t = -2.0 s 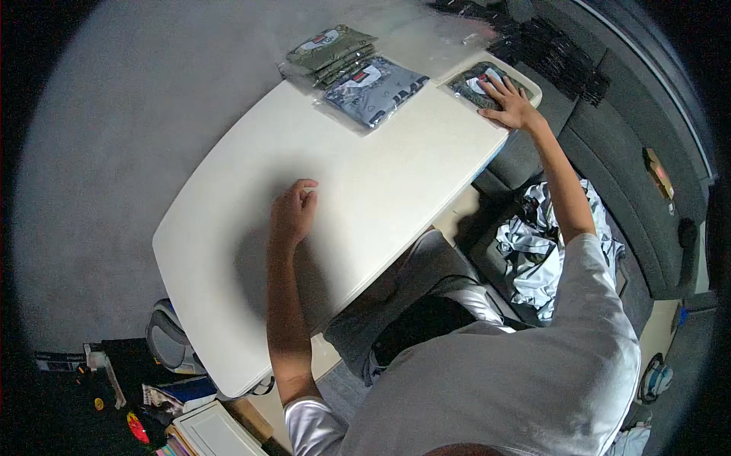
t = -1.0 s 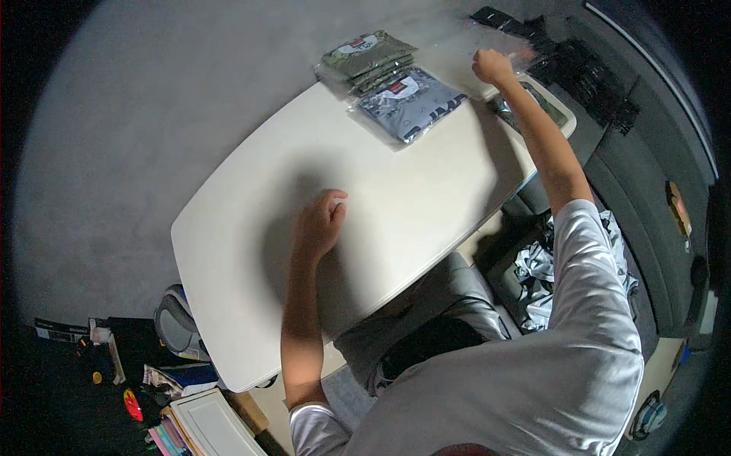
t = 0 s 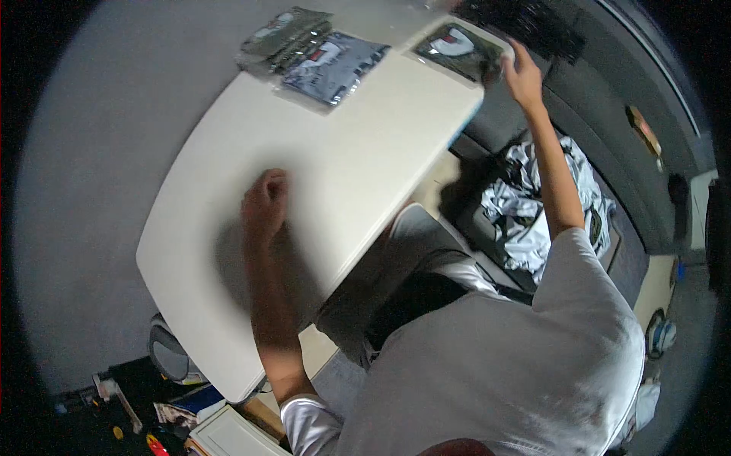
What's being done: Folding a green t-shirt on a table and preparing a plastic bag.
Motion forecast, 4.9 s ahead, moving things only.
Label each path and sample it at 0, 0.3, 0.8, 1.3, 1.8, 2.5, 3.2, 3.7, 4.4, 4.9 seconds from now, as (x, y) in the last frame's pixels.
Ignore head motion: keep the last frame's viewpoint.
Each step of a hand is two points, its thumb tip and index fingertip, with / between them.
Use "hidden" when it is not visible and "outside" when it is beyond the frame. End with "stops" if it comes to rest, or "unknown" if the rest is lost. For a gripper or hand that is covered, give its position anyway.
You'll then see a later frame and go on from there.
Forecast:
green t-shirt with camouflage sleeves and pale inside: hidden hidden (562, 190) (552, 149) (401, 152) (263, 243) (257, 263) (316, 266) (329, 291) (307, 302)
left hand: (284, 181)/(282, 175) (272, 180)/(272, 174) (258, 179)/(256, 174) (327, 177)/(328, 167) (379, 250)/(341, 218) (301, 334)/(284, 321) (354, 297)/(327, 291) (385, 343)/(367, 326) (319, 315)/(297, 307) (287, 343)/(270, 334)
right hand: (504, 56)/(511, 41) (555, 174)/(567, 164) (559, 189)/(565, 186) (555, 149)/(533, 143) outside (324, 270)/(298, 265) (353, 289)/(343, 292) (325, 223)/(310, 222) (352, 266)/(329, 260) (345, 223)/(319, 224)

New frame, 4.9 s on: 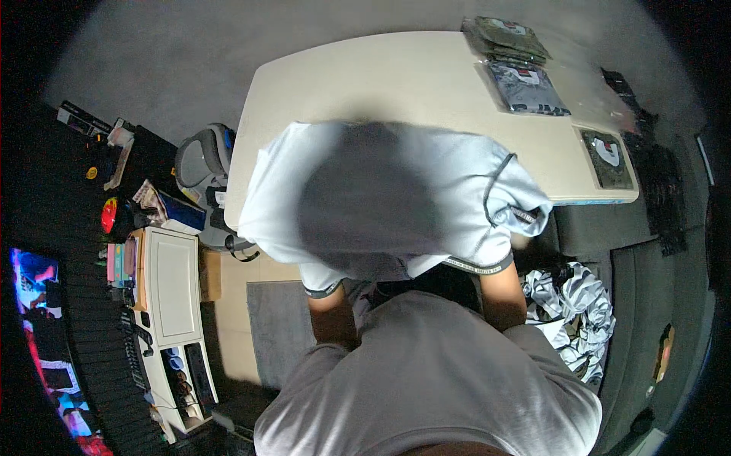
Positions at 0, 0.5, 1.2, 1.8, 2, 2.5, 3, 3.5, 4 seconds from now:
green t-shirt with camouflage sleeves and pale inside: (391, 199) (408, 184) (407, 162) (361, 153) (358, 153) (363, 163) (360, 152) (388, 125) (397, 136)
left hand: (333, 217)/(323, 201) (356, 210)/(343, 191) (292, 150)/(296, 136) (320, 142)/(279, 108) (309, 149)/(264, 121) (314, 126)/(290, 144) (256, 101)/(269, 107) (285, 88)/(291, 79) (361, 131)/(343, 115)
right hand: (484, 170)/(457, 158) (530, 171)/(491, 155) (552, 103)/(541, 90) (388, 122)/(388, 102) (393, 132)/(396, 112) (382, 138)/(395, 123) (407, 90)/(396, 87) (475, 41)/(458, 37) (485, 56)/(468, 49)

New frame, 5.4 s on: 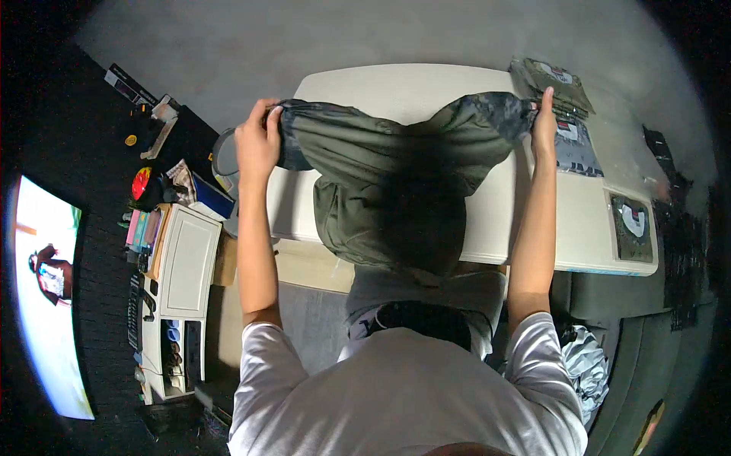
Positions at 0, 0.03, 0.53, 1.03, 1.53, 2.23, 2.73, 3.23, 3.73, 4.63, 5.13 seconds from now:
green t-shirt with camouflage sleeves and pale inside: (397, 177) (397, 177) (378, 164) (385, 168) (388, 164) (376, 166) (397, 168) (408, 162) (410, 169) (425, 157) (410, 165)
left hand: (276, 105)/(278, 103) (271, 107)/(272, 106) (237, 125)/(247, 126) (271, 177)/(266, 180) (260, 200)/(257, 189) (292, 273)/(286, 270) (325, 162)/(331, 159) (328, 82)/(333, 79) (352, 94)/(339, 91) (366, 49)/(354, 50) (423, 209)/(426, 192)
right hand: (541, 87)/(523, 113) (547, 88)/(525, 111) (534, 59)/(536, 64) (382, 135)/(383, 120) (462, 215)/(493, 190) (470, 168)/(470, 140) (470, 238)/(479, 218) (526, 238)/(521, 222) (531, 229)/(544, 215) (545, 234)/(534, 227) (496, 125)/(501, 113)

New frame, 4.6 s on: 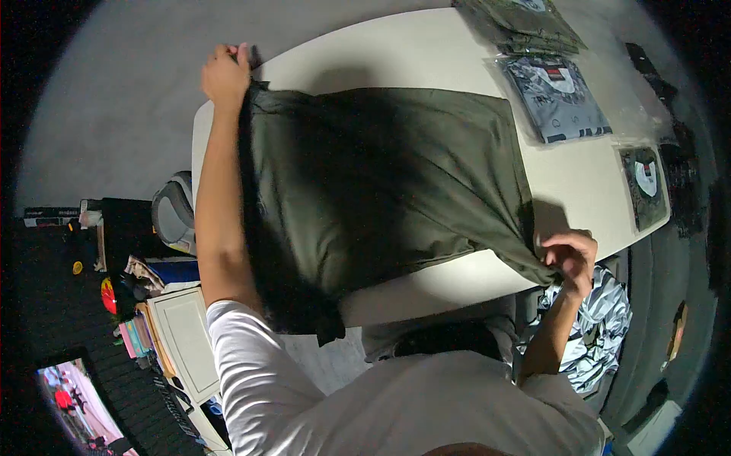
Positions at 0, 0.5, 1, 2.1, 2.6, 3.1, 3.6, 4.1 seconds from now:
green t-shirt with camouflage sleeves and pale inside: (383, 188) (366, 177) (358, 188) (375, 180) (372, 179) (367, 174) (362, 176) (363, 169)
left hand: (246, 48)/(234, 56) (405, 264)/(402, 240) (407, 289)/(410, 276) (271, 185)/(247, 164) (271, 112)/(262, 103) (264, 107)/(249, 95) (261, 113)/(246, 101) (255, 109)/(236, 97)
right hand: (566, 259)/(549, 241) (465, 94)/(466, 74) (459, 78)/(460, 70) (527, 253)/(553, 224) (449, 50)/(462, 48) (441, 33)/(449, 29) (451, 27)/(453, 22) (444, 27)/(455, 27)

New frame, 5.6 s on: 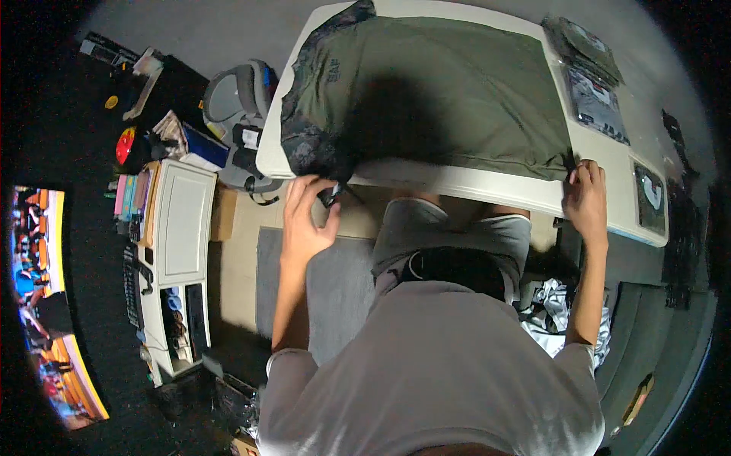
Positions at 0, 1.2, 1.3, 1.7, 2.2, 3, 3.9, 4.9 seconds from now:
green t-shirt with camouflage sleeves and pale inside: (425, 100) (447, 111) (447, 111) (443, 114) (442, 104) (442, 79) (456, 76) (424, 96)
left hand: (333, 205)/(329, 184) (379, 85)/(383, 77) (391, 56)/(396, 50) (409, 26)/(407, 25) (369, 10)/(358, 7) (460, 145)/(460, 135) (450, 143)/(457, 131) (342, 191)/(338, 165)
right hand: (576, 188)/(576, 178) (547, 83)/(550, 81) (534, 60)/(535, 56) (520, 49)/(526, 47) (529, 44)/(527, 38) (559, 156)/(566, 159) (574, 154)/(577, 145) (579, 183)/(579, 175)

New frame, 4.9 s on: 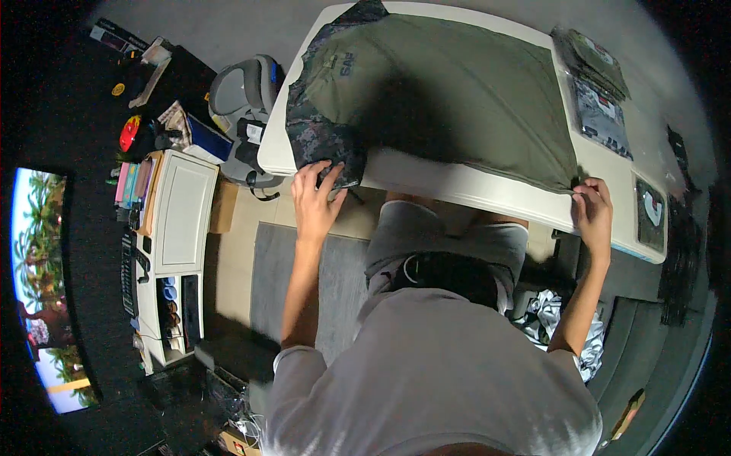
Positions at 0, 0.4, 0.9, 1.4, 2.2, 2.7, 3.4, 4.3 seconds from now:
green t-shirt with camouflage sleeves and pale inside: (428, 100) (429, 105) (434, 109) (423, 113) (436, 91) (443, 90) (448, 92) (431, 90)
left hand: (341, 192)/(339, 165) (309, 201)/(314, 190) (286, 169)/(282, 179) (290, 194)/(301, 193) (286, 45)/(293, 40) (317, 117)/(311, 108) (290, 98)/(284, 97) (288, 93)/(287, 86)
right hand: (579, 196)/(580, 188) (578, 213)/(577, 206) (581, 220)/(579, 208) (585, 215)/(584, 210) (585, 126)/(583, 123) (573, 148)/(578, 138) (576, 145)/(577, 138) (581, 151)/(582, 145)

